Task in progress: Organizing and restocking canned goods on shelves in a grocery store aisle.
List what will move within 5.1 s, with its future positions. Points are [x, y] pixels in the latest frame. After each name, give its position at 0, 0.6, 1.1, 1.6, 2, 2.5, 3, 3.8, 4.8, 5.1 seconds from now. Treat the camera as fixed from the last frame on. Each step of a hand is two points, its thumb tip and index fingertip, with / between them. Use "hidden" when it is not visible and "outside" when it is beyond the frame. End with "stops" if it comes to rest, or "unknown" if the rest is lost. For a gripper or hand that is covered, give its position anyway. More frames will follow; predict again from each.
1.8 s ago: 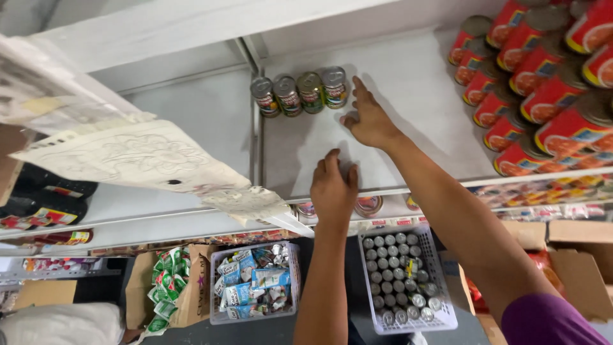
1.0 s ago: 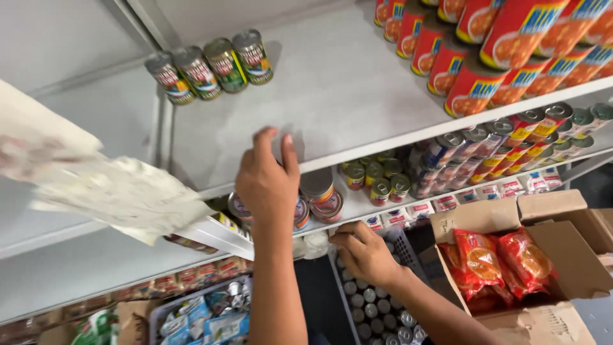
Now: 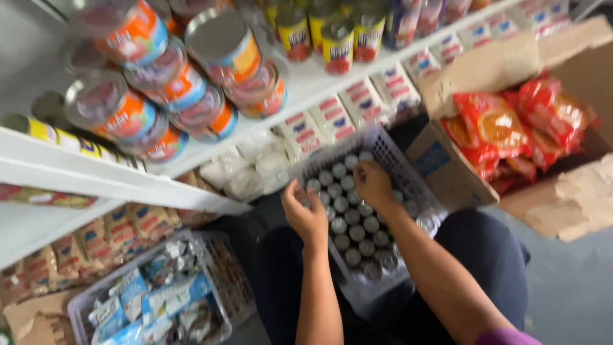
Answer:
Young's Town can with yellow label panel: hidden [368, 179] [366, 185] [368, 182] [346, 196] [337, 194] [344, 195] [359, 212] [345, 209] [369, 231]
Young's Town can with green and yellow label: hidden hidden hidden hidden hidden hidden hidden hidden [379, 193] [410, 194]
Young's Town can with green and yellow label: hidden hidden hidden hidden hidden hidden hidden hidden [363, 192] [398, 197]
left hand: [311, 188]/[297, 181] [317, 197]/[294, 185] [332, 203]/[319, 190] [341, 212]/[333, 200] [345, 198]/[341, 193] [348, 195]/[339, 190] [357, 199]/[344, 191] [367, 208]/[370, 204] [337, 207]/[353, 189] [351, 227]/[379, 205]
right hand: [355, 173]/[355, 167] [370, 189]/[377, 172] [368, 196]/[376, 181] [362, 190]/[379, 183] [352, 203]/[343, 200] [373, 232]/[377, 199] [373, 228]/[387, 206] [382, 216]/[387, 202] [376, 179]/[378, 170] [429, 162]/[412, 161]

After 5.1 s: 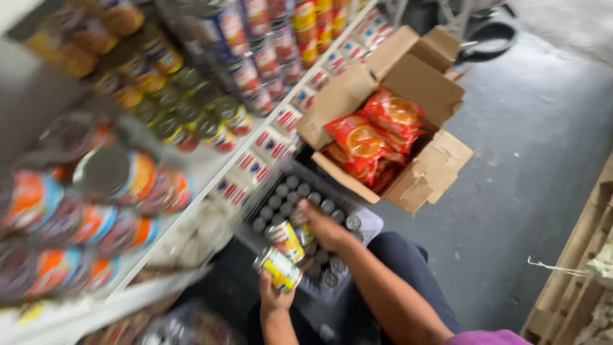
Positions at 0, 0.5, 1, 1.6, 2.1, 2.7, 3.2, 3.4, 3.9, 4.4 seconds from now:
Young's Town can with green and yellow label: [303, 226] [321, 161] hidden hidden hidden hidden hidden hidden hidden hidden
right hand: [303, 204]/[297, 203] [345, 109]/[253, 73] unknown

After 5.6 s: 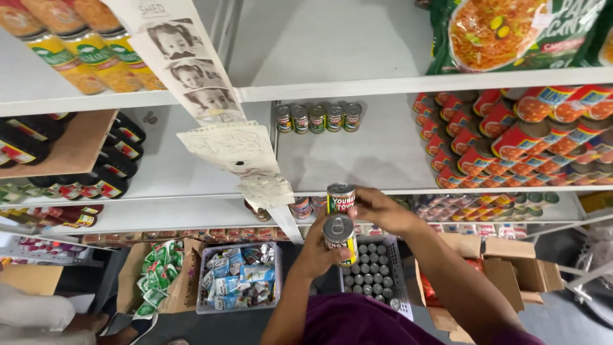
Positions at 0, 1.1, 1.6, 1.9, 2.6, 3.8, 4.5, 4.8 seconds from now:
Young's Town can with yellow label panel: [340, 240] [302, 237] [287, 237] [283, 239] [288, 239] [325, 194] [314, 131] [312, 132]
Young's Town can with green and yellow label: [341, 200] [377, 156] [345, 142] [298, 137] [288, 128] [291, 135] stops
left hand: [350, 253]/[352, 222] [307, 234]/[305, 221] [293, 234]/[291, 223] [289, 238]/[287, 224] [296, 237]/[292, 225] [312, 195]/[317, 176] [292, 213]/[293, 205] [303, 212]/[303, 203]
right hand: [348, 212]/[337, 199] [371, 161]/[384, 134] [343, 150]/[346, 127] [296, 146]/[294, 128] [289, 136]/[297, 128] [324, 211]/[327, 182] [311, 141]/[325, 119] [310, 142]/[320, 130]

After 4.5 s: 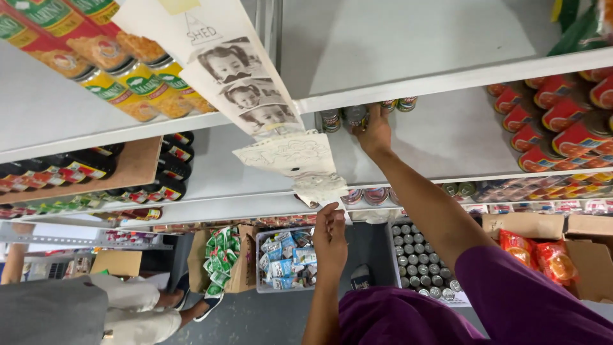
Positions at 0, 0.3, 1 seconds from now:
left hand: [340, 216]/[340, 206] [352, 214]/[350, 203] [376, 211]/[374, 200]
right hand: [353, 129]/[369, 102] [352, 128]/[363, 114] [368, 128]/[370, 126]

